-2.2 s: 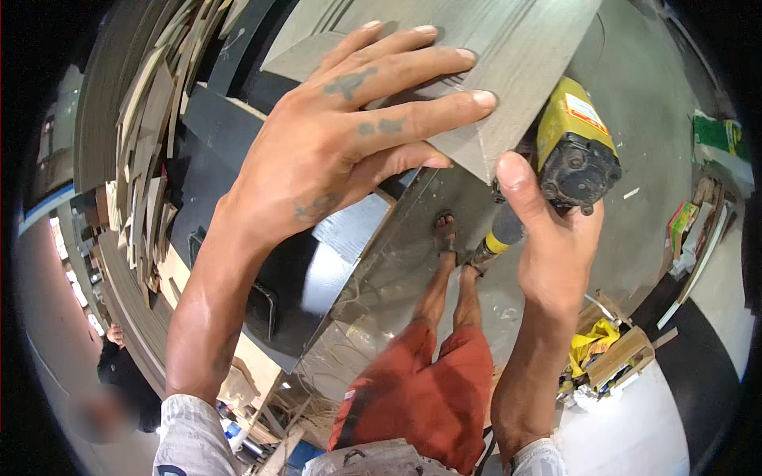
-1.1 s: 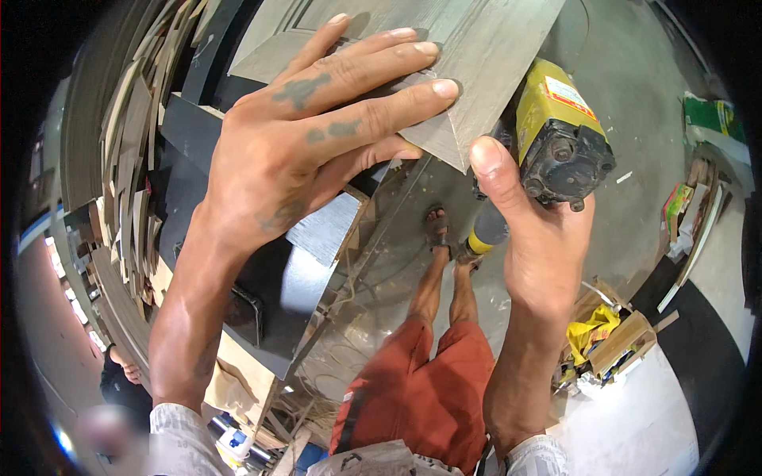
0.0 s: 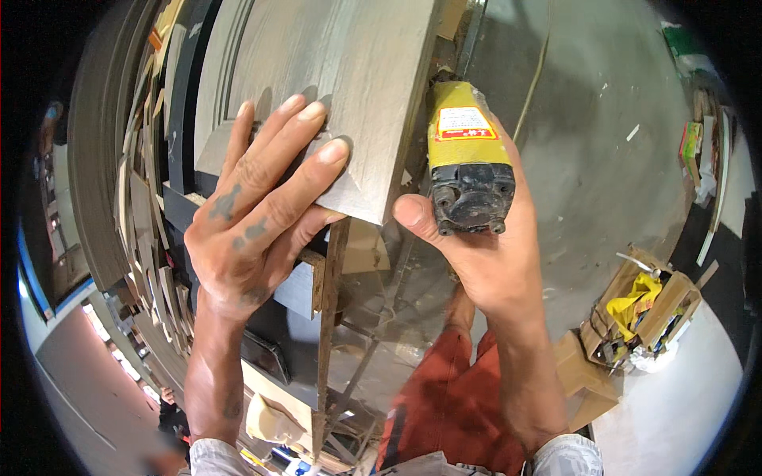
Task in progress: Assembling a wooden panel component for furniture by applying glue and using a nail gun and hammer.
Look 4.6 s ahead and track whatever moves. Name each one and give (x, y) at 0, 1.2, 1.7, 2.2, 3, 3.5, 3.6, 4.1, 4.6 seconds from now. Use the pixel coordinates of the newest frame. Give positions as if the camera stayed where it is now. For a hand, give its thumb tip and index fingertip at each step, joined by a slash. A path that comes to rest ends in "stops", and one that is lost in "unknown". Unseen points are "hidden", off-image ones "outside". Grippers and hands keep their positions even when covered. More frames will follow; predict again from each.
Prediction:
yellow pneumatic nail gun: (467, 155) (524, 275) (524, 278) (525, 276) (740, 326) hidden hidden hidden hidden
mitered wooden door frame: (321, 65) (315, 63) (314, 63) (314, 63) outside outside outside outside (421, 4)
flat grey wood-grain panel: (292, 48) (292, 43) (291, 43) (290, 44) outside outside outside outside outside
right hand: (400, 211)/(459, 113) (506, 340)/(491, 273) (504, 343)/(490, 275) (498, 345)/(485, 280) (719, 348)/(740, 302) unknown

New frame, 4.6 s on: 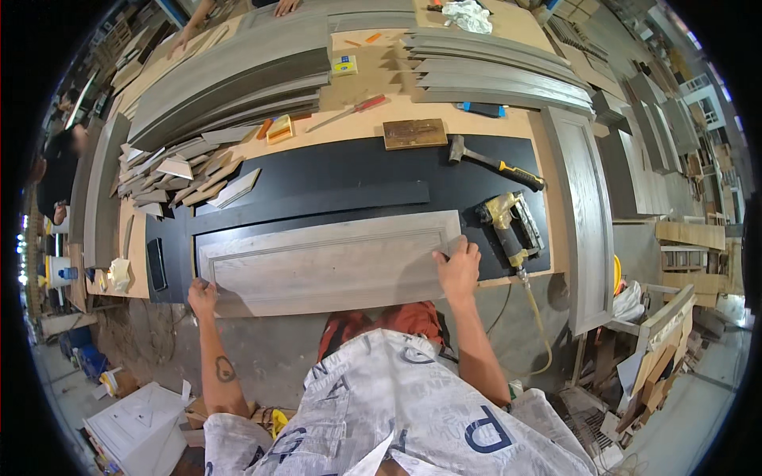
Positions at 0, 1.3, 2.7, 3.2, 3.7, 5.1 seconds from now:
mitered wooden door frame: (327, 264) (343, 266) (332, 262) (323, 257) (327, 250) (325, 256)
left hand: (211, 286)/(199, 281) (255, 261)/(252, 239) (211, 290)/(196, 297) (236, 311)/(241, 315) (232, 311)/(240, 315) (383, 300)/(389, 303)
right hand: (441, 253)/(464, 238) (401, 239)/(397, 218) (362, 237)/(359, 214) (225, 248)/(221, 231) (227, 245)/(222, 228) (403, 225)/(392, 205)

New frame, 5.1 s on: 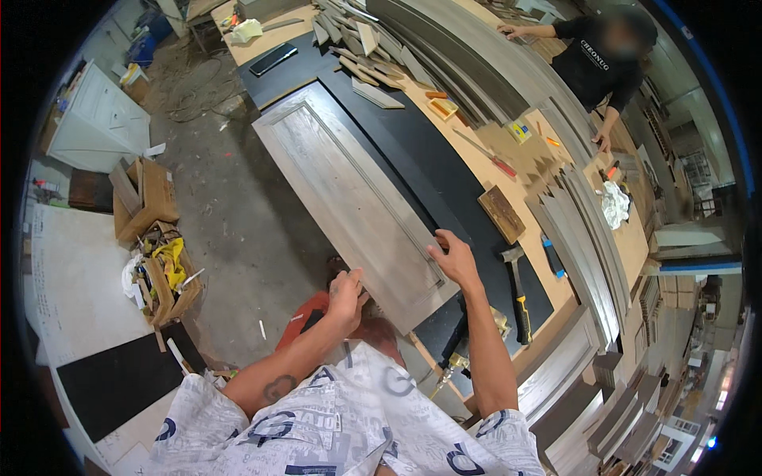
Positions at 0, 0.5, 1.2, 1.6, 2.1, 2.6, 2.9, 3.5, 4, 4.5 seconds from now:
left hand: (358, 266)/(358, 273) (371, 280)/(373, 287) (317, 266)/(314, 262) (274, 123)/(268, 117) (297, 104)/(293, 95) (275, 116)/(272, 106) (268, 116)/(264, 109) (299, 124)/(298, 112) (428, 274)/(451, 264) (425, 271)/(452, 255)
right hand: (429, 248)/(439, 231) (429, 248)/(439, 232) (438, 296)/(464, 293) (430, 316)/(446, 320) (466, 299)/(471, 302) (439, 322)/(447, 328) (428, 329)/(440, 335) (421, 318)/(435, 327) (411, 304)/(428, 316) (408, 305)/(427, 316)

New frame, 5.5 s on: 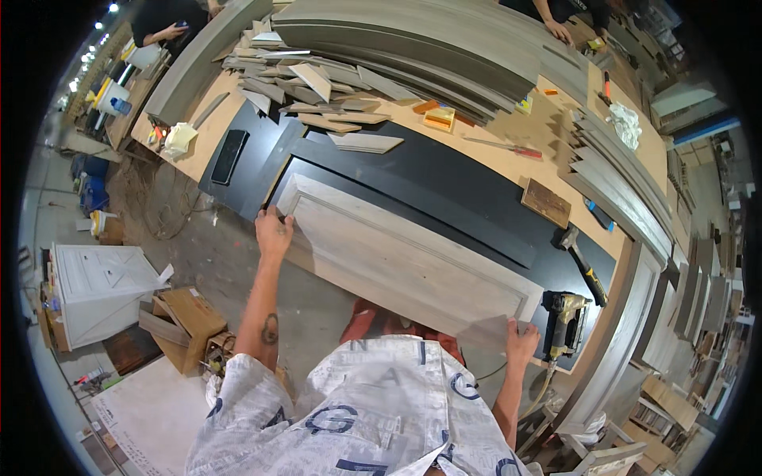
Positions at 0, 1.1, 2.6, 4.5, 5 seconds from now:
mitered wooden door frame: (405, 262) (456, 177) (395, 245) (379, 241) (379, 241)
flat grey wood-grain panel: (405, 262) (456, 177) (457, 165) stops
left hand: (290, 218)/(277, 213) (342, 121)/(322, 124) (285, 240)/(285, 236) unknown
right hand: (510, 322)/(527, 326) (565, 229)/(577, 245) (530, 299)/(541, 293) (422, 128)/(425, 128) (377, 176)/(379, 175)

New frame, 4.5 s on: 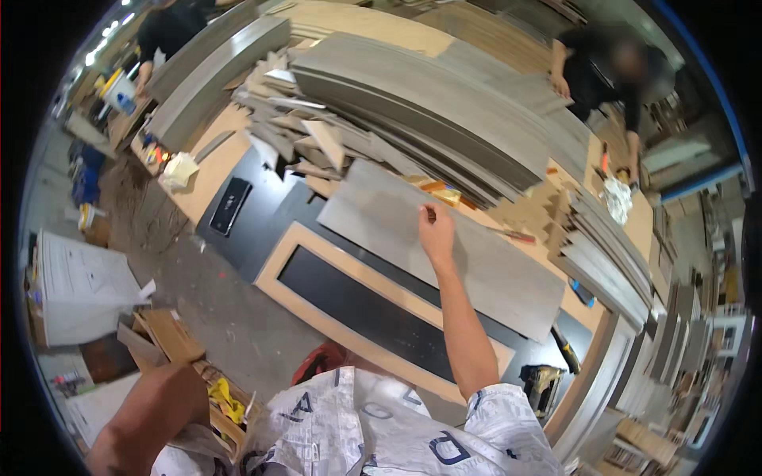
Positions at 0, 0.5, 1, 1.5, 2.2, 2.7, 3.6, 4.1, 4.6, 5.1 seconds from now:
cream-colored glue bag: (180, 171) (180, 171) (187, 173) (171, 156) (328, 294) (323, 291) (314, 287) (323, 280) (307, 307) (310, 322)
right hand: (422, 209)/(424, 208) (375, 259)/(377, 257) (396, 290)/(399, 293) (256, 237)/(264, 219) (307, 290)/(317, 279) unknown

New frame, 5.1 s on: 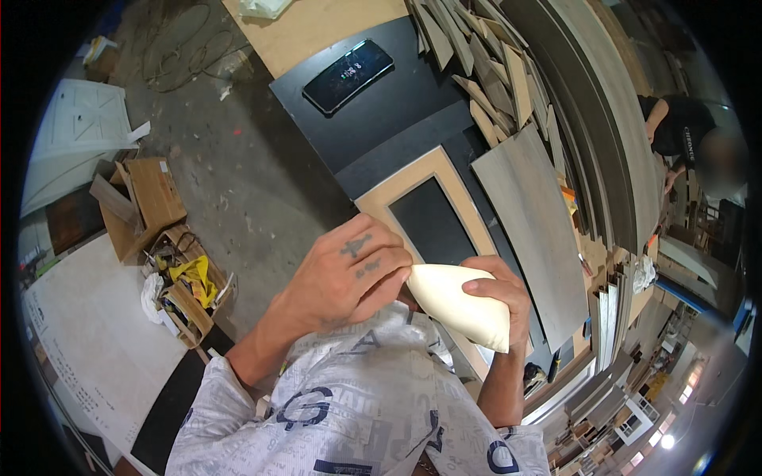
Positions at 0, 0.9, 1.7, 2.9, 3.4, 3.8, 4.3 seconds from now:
cream-colored glue bag: (462, 303) (514, 283) (449, 228) (420, 225) (430, 220) (451, 207) (480, 206)
left hand: (405, 273)/(409, 262) (270, 82)/(295, 83) (315, 223)/(317, 231) (295, 266)/(299, 262) (295, 265)/(299, 261) (293, 264)/(297, 260) (289, 262)/(293, 259)
right hand: (460, 334)/(461, 285) (521, 304)/(532, 260) (447, 238)/(453, 201) (418, 218)/(418, 207) (428, 212)/(428, 200) (449, 200)/(450, 189) (479, 197)/(480, 190)

